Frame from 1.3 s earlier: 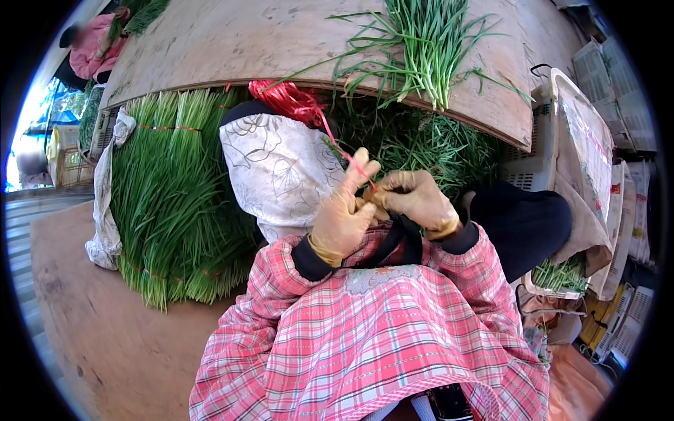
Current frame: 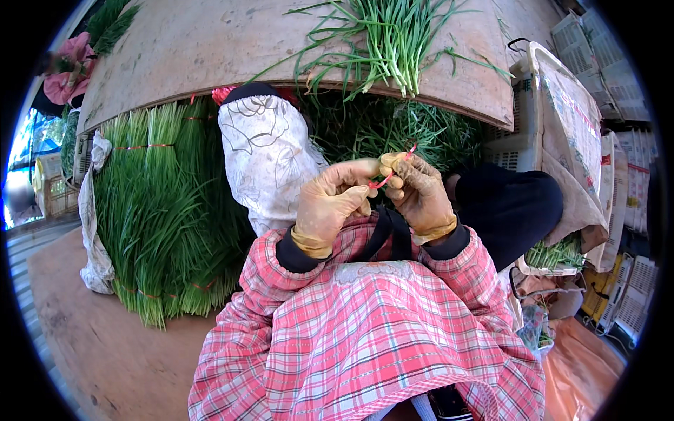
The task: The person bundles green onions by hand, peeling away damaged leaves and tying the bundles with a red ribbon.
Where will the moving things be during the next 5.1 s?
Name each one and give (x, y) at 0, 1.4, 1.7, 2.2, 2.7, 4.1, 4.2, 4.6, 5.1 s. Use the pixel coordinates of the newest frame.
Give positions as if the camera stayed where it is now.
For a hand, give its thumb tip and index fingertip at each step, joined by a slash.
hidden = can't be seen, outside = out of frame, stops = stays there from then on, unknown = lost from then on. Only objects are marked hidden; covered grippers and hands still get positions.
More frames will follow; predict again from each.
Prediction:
red ribbon strand: (383, 181) (370, 176) (372, 181) (371, 187) (371, 188) (364, 185) (363, 182) (306, 149) (248, 14)
left hand: (368, 190)/(372, 162) (357, 181)/(363, 169) (362, 188)/(370, 172) (359, 188)/(364, 178) (354, 187)/(355, 187) (341, 188)/(345, 196) (342, 185)/(344, 190) (277, 158)/(284, 150) (211, 50)/(211, 54)
right hand: (405, 162)/(388, 156) (374, 185)/(372, 181) (379, 186)/(377, 186) (377, 186)/(375, 189) (376, 188)/(375, 189) (379, 190)/(378, 183) (390, 180)/(399, 156) (393, 163)/(390, 153) (363, 29)/(366, 22)

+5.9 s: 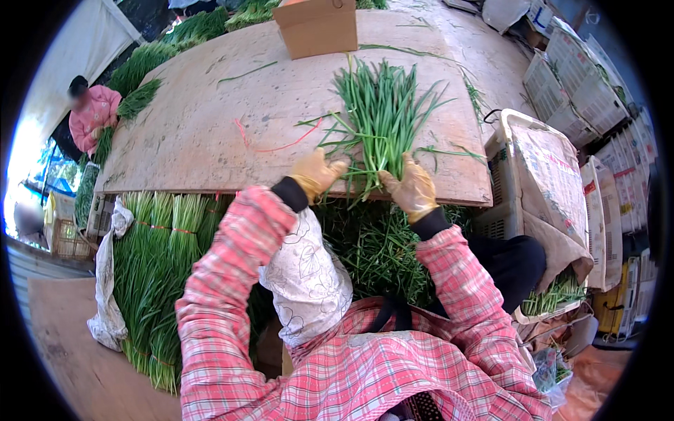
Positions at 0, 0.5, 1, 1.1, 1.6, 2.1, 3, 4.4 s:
bunch of green onions: (382, 124) (409, 149) (431, 192) (442, 197) (399, 202) (391, 207) (357, 192) (298, 212)
left hand: (342, 164)/(322, 155) (408, 212)/(401, 186) (412, 269)/(412, 230) (398, 255)/(398, 225) (404, 224)/(407, 221) (398, 239)/(405, 223) (373, 212)/(371, 190) (285, 189)/(306, 174)
right hand: (383, 173)/(406, 156) (414, 231)/(413, 209) (419, 243)/(416, 236) (428, 245)/(428, 235) (388, 274)/(409, 235) (414, 277)/(413, 254) (383, 236)/(393, 215) (354, 268)/(359, 237)

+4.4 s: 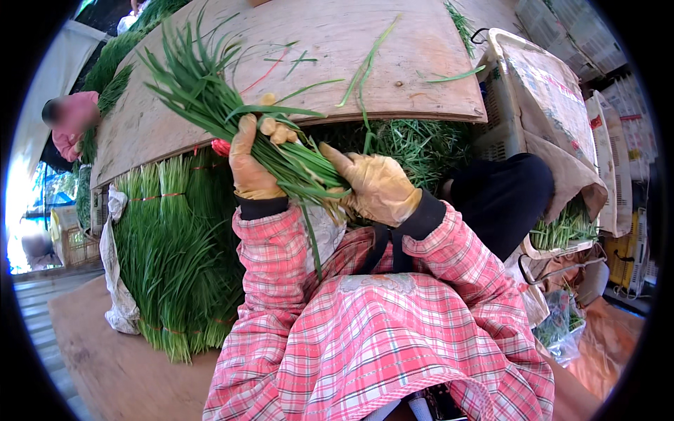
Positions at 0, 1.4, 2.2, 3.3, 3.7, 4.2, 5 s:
bunch of green onions: (253, 137) (248, 150) (257, 171) (268, 178) (265, 171) (271, 170) (276, 171)
left hand: (241, 119)/(265, 100) (230, 131)/(242, 105) (213, 146)/(218, 140) (221, 151)/(229, 145) (235, 141)/(243, 143) (223, 153)/(229, 146) (223, 155)/(229, 148)
right hand: (333, 195)/(336, 160) (345, 174)/(339, 151) (462, 154)/(462, 154) (388, 187)/(379, 156) (405, 159)/(406, 153) (399, 149)/(393, 151) (427, 173)/(431, 164)

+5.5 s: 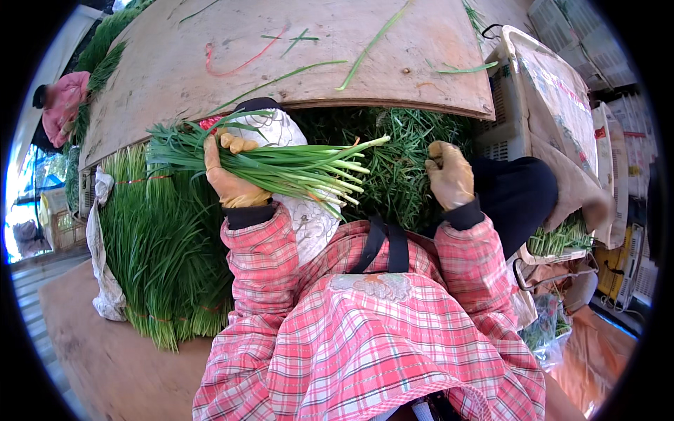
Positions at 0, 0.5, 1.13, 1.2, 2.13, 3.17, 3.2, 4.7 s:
bunch of green onions: (265, 166) (256, 163) (261, 158) (262, 155) (255, 147) (265, 147) (266, 147) (266, 154)
left hand: (210, 139)/(219, 136) (219, 135)/(230, 130) (219, 132)/(231, 130) (220, 131)/(232, 129) (221, 128)/(233, 111) (222, 126)/(233, 113) (223, 126)/(233, 113) (227, 130)/(238, 119)
right hand: (429, 158)/(432, 151) (366, 172)/(362, 169) (365, 190)/(371, 169) (340, 186)/(352, 156) (325, 161)/(334, 151) (422, 170)/(426, 164) (422, 177)/(425, 170) (390, 168)/(399, 173)

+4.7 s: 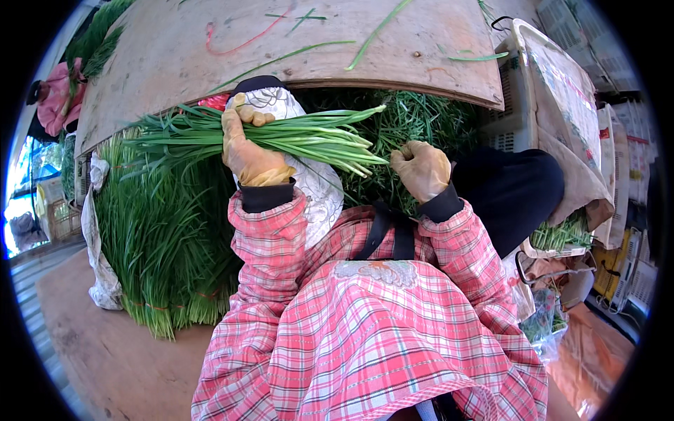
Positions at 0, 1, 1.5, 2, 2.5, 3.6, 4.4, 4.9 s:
bunch of green onions: (269, 135) (259, 129) (254, 119) (237, 119) (257, 136) (251, 137) (255, 137) (259, 136)
left hand: (228, 109)/(240, 97) (203, 123)/(217, 104) (197, 127)/(204, 114) (176, 135)/(185, 121) (210, 115)/(222, 97) (224, 110)/(232, 102) (217, 119)/(228, 109) (216, 119)/(226, 109)
right hand: (397, 153)/(405, 158) (351, 153)/(373, 122) (389, 181)/(406, 148) (416, 151)/(398, 165) (339, 164)/(346, 138) (321, 158)/(326, 156) (339, 162)/(339, 154) (418, 141)/(423, 135)

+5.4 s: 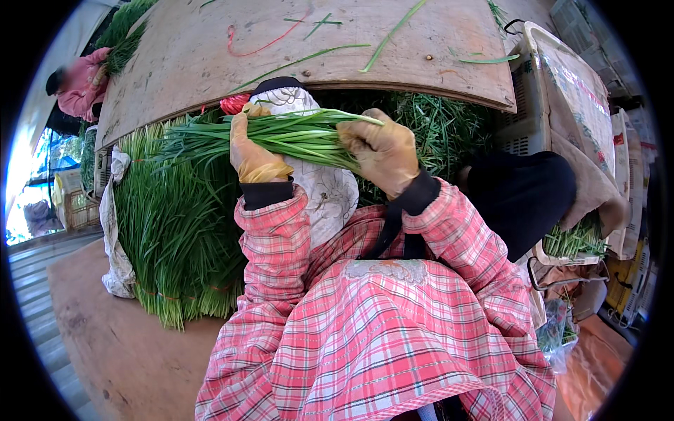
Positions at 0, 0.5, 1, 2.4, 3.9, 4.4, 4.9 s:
bunch of green onions: (274, 136) (279, 136) (271, 137) (282, 142) (246, 170) (272, 159) (251, 154)
left hand: (238, 114)/(248, 107) (238, 115)/(248, 108) (245, 112)/(253, 101) (233, 117)/(239, 106) (181, 145)/(185, 129) (219, 122)/(229, 102) (184, 135)/(190, 113)
right hand: (345, 138)/(344, 128) (398, 149)/(405, 130) (345, 150)/(347, 152) (406, 167)/(412, 145) (386, 174)/(384, 184) (373, 172)/(375, 165) (455, 174)/(459, 162)

